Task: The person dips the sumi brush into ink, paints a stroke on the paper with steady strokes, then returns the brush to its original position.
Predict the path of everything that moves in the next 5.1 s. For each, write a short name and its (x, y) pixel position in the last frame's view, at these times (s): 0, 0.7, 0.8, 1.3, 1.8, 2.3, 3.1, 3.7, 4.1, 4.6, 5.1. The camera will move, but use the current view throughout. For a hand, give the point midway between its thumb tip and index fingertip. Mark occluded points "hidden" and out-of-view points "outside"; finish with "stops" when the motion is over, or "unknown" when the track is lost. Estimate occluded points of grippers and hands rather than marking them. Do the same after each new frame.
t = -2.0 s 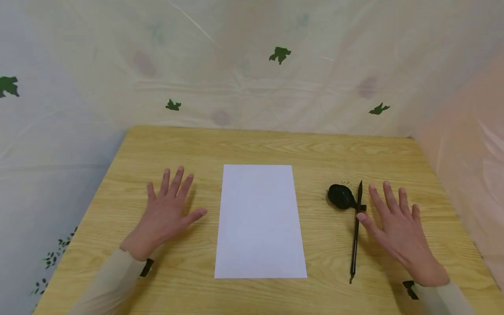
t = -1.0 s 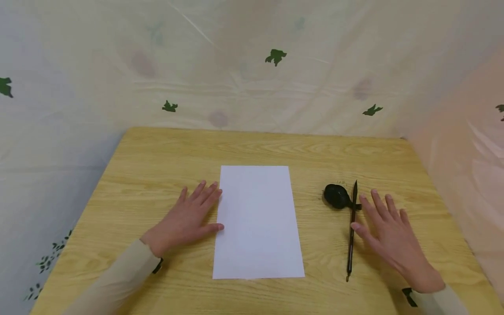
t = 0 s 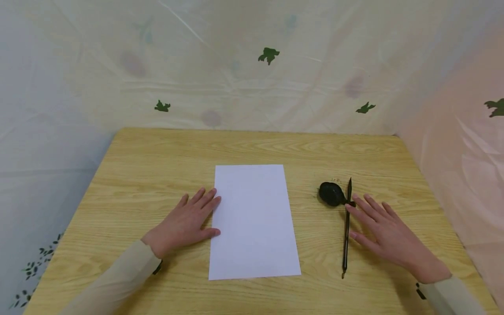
black sumi brush: (347, 227) (347, 227) (347, 227) (346, 227) (346, 226) (345, 227) (343, 226) (345, 223) (350, 218) (362, 209) (383, 196)
right hand: (349, 220) (345, 224) (344, 225) (344, 227) (345, 227) (345, 228) (346, 228) (350, 225) (354, 218) (363, 206) (374, 191)

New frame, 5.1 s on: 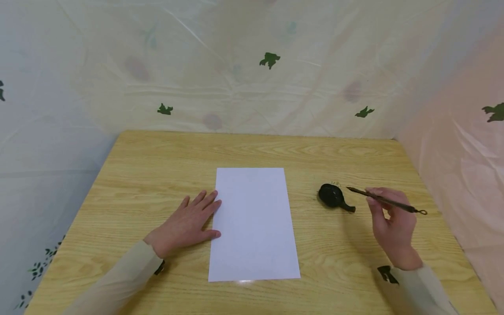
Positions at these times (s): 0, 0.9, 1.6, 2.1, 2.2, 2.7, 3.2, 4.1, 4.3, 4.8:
black sumi brush: (381, 199) (389, 182) (383, 176) (379, 176) (378, 176) (378, 177) (378, 178) (381, 178) (380, 179) (376, 179)
right hand: (373, 193) (379, 181) (378, 175) (373, 176) (372, 176) (373, 177) (374, 178) (376, 176) (375, 177) (372, 178)

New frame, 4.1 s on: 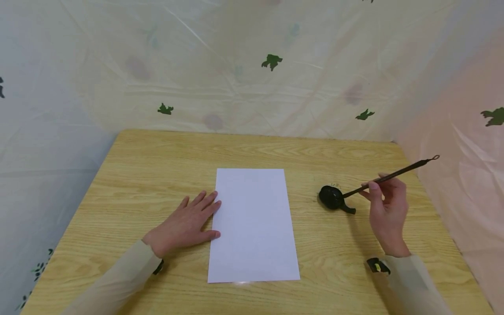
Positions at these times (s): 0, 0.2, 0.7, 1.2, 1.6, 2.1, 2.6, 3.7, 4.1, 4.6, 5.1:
right hand: (376, 178) (375, 179) (372, 181) (374, 182) (378, 183) (378, 182) (375, 178) (377, 179) (373, 187) stops

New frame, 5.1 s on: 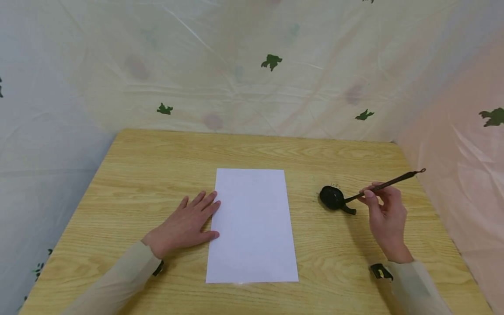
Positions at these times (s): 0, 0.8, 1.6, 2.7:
black sumi brush: (378, 187) (379, 188) (392, 183) hidden
right hand: (370, 188) (371, 187) (385, 182) unknown

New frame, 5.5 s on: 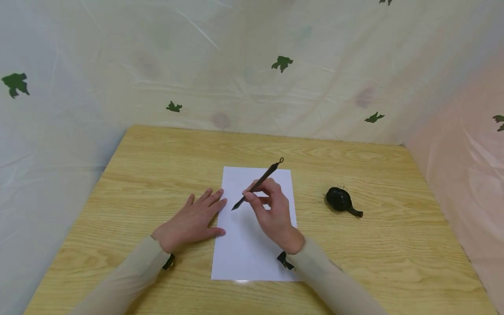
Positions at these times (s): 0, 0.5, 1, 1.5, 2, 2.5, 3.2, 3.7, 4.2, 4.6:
black sumi brush: (256, 186) (248, 187) (242, 188) (236, 189) stops
right hand: (250, 189) (243, 192) (238, 193) stops

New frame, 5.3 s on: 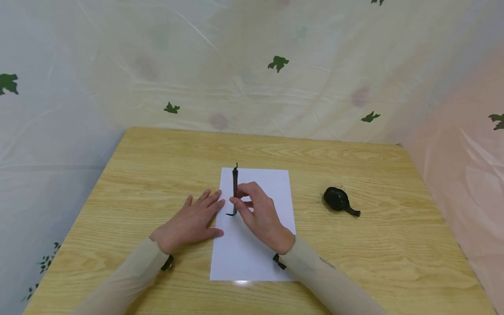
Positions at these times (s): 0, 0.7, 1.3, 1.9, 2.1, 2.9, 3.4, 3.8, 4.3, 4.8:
black sumi brush: (235, 191) (238, 191) (239, 191) (240, 191) (241, 191) (245, 191) (247, 191) stops
right hand: (234, 197) (236, 196) (238, 196) (238, 196) (239, 196) (243, 196) (245, 196) stops

